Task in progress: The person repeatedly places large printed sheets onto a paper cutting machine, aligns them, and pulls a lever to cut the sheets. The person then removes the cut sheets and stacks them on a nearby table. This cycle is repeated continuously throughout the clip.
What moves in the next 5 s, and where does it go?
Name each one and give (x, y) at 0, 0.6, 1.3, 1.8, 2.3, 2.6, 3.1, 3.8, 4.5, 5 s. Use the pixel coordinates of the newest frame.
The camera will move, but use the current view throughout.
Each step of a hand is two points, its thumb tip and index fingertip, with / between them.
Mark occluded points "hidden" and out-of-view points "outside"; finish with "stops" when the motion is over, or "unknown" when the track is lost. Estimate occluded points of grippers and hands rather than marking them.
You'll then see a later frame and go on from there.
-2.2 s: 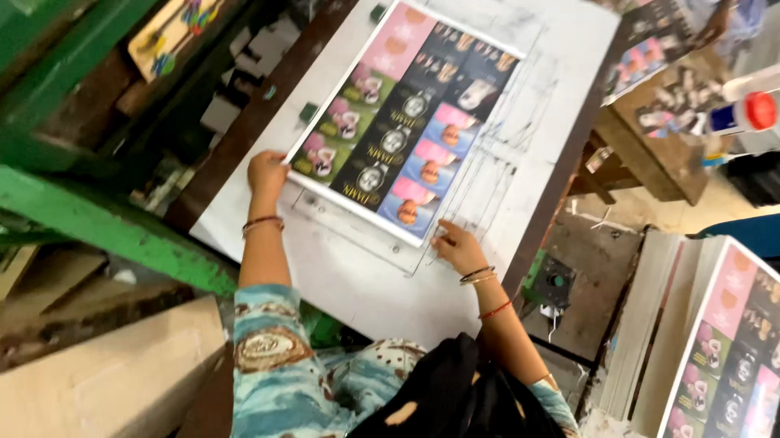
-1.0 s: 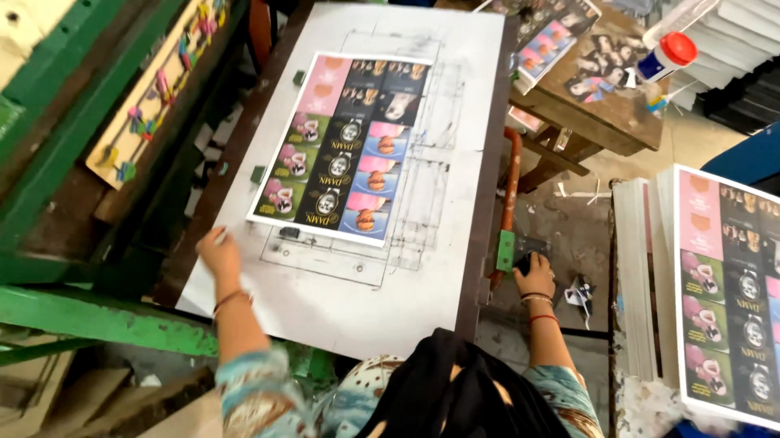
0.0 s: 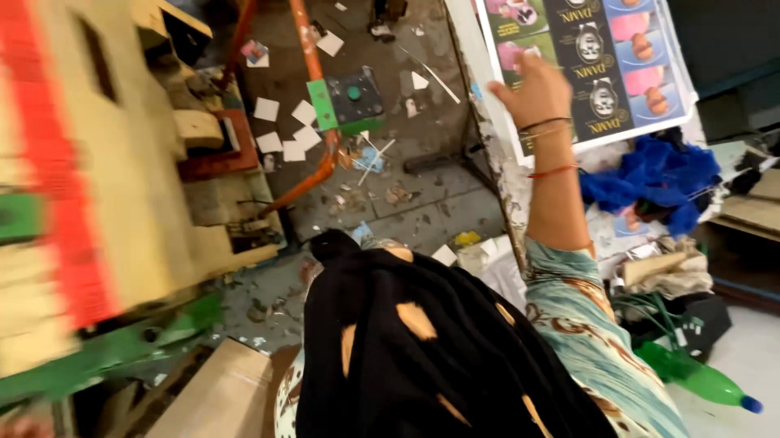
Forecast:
large printed photo sheet: (585, 49) (573, 48) (573, 20) (557, 36) (491, 23) outside outside outside (49, 30) (75, 9)
right hand: (480, 92)/(508, 64) (520, 128)/(538, 94) (525, 128)/(535, 99) (603, 138)/(614, 117) (513, 174)/(524, 164) (400, 156)/(400, 146) (159, 148)/(155, 119) (153, 103)/(147, 82) (232, 93)/(240, 77) (219, 96)/(220, 80)

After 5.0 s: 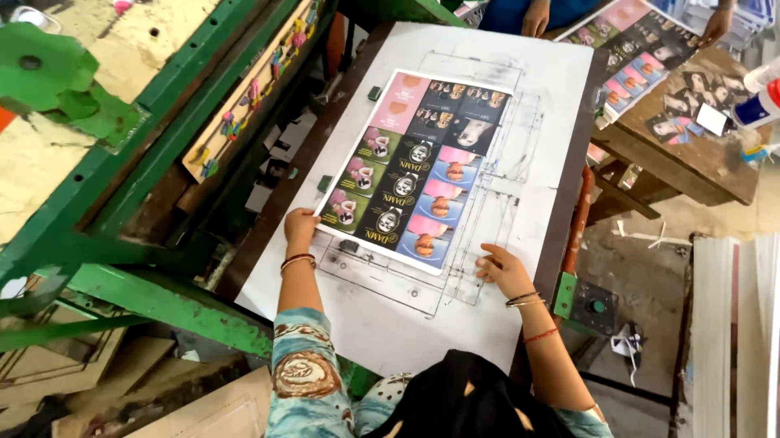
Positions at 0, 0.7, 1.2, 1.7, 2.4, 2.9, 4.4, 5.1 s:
large printed photo sheet: (418, 168) (393, 170) stops
large printed photo sheet: outside outside outside outside outside outside (720, 315) (395, 209)
left hand: (322, 217)/(315, 212) (303, 245)/(293, 237) (222, 350)/(206, 345) unknown
right hand: (483, 261)/(482, 246) (570, 298)/(591, 288) (544, 292)/(576, 270) (690, 383)/(704, 355) outside outside outside (508, 374)/(518, 352)

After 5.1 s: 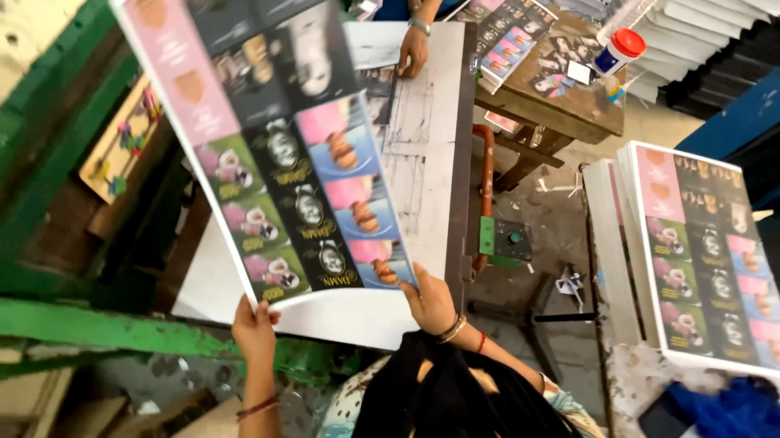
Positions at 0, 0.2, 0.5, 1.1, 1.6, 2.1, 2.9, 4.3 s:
large printed photo sheet: (280, 146) (276, 152) (249, 159) (279, 149) (345, 131) (356, 154) (347, 154) hidden
left hand: (266, 303)/(259, 290) (271, 299)/(264, 287) (280, 302)/(272, 293) (280, 293)/(276, 285) (284, 247)/(281, 246) (277, 218)/(270, 217) (257, 227)/(252, 225) (372, 350)/(368, 338)
right hand: (404, 286)/(410, 264) (398, 293)/(402, 271) (388, 300)/(388, 280) (387, 289)/(388, 266) (419, 234)/(427, 214) (420, 234)/(421, 225) (464, 228)/(460, 222) (511, 253)/(524, 243)

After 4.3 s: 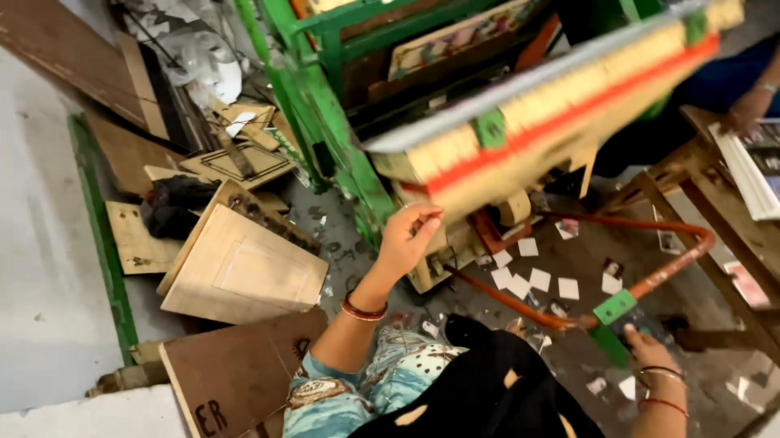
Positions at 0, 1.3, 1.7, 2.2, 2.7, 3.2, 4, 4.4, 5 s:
large printed photo sheet: hidden outside outside outside outside (687, 198) (517, 90) (551, 122) (546, 118)
left hand: (435, 220)/(438, 212) outside outside outside (587, 376)/(602, 373) (489, 232)/(495, 214) (410, 155)/(411, 148) (455, 147)/(453, 140) (441, 138)/(436, 134)
right hand: (622, 330)/(647, 340) outside outside outside outside (613, 356)/(633, 351) (522, 211)/(540, 204) (533, 212)/(556, 211) (534, 213)/(541, 206)

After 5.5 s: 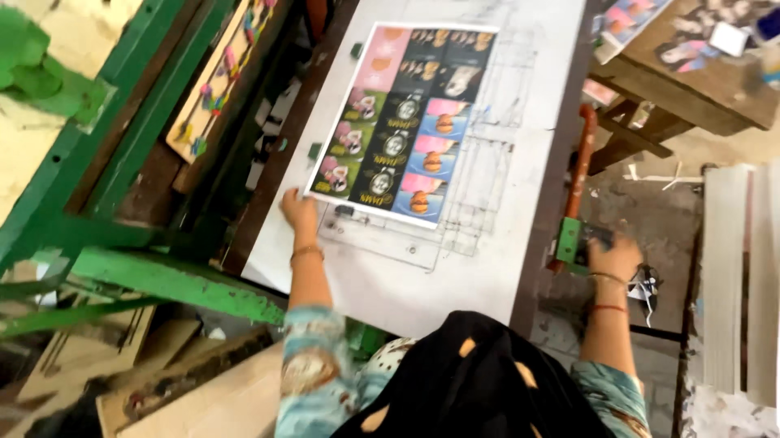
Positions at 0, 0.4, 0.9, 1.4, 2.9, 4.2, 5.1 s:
large printed photo sheet: outside outside outside outside (772, 257) (495, 99) (456, 123)
left hand: (309, 195)/(296, 189) (258, 260)/(245, 249) (309, 311)/(309, 300) (548, 384)/(547, 367) (765, 397)/(769, 377) (386, 290)/(387, 289) (359, 219)/(352, 211)
right hand: (588, 241)/(609, 234) (561, 251)/(591, 237) (591, 276)/(600, 259) (745, 389)/outside outside (591, 346)/(632, 331) (496, 250)/(519, 225)

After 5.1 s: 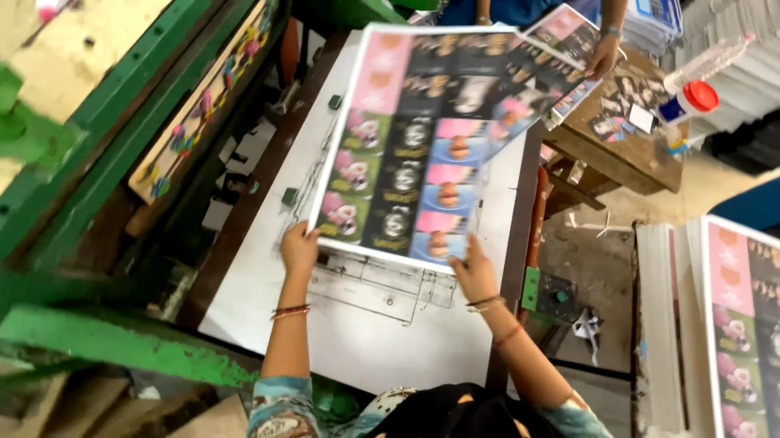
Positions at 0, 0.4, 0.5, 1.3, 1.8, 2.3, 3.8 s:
large printed photo sheet: (412, 146) (380, 126) (373, 126) (383, 152) (392, 150) (400, 158) (388, 157)
left hand: (318, 231)/(312, 224) (301, 237)/(296, 231) (299, 235)/(293, 230) (293, 233)/(286, 225) (286, 221)/(281, 214) (290, 239)/(285, 225) (288, 226)/(281, 224)
right hand: (454, 257)/(473, 233) (411, 249)/(426, 216) (412, 244)/(426, 212) (423, 244)/(432, 217) (430, 244)/(442, 215) (445, 250)/(454, 232) (426, 267)/(441, 237)

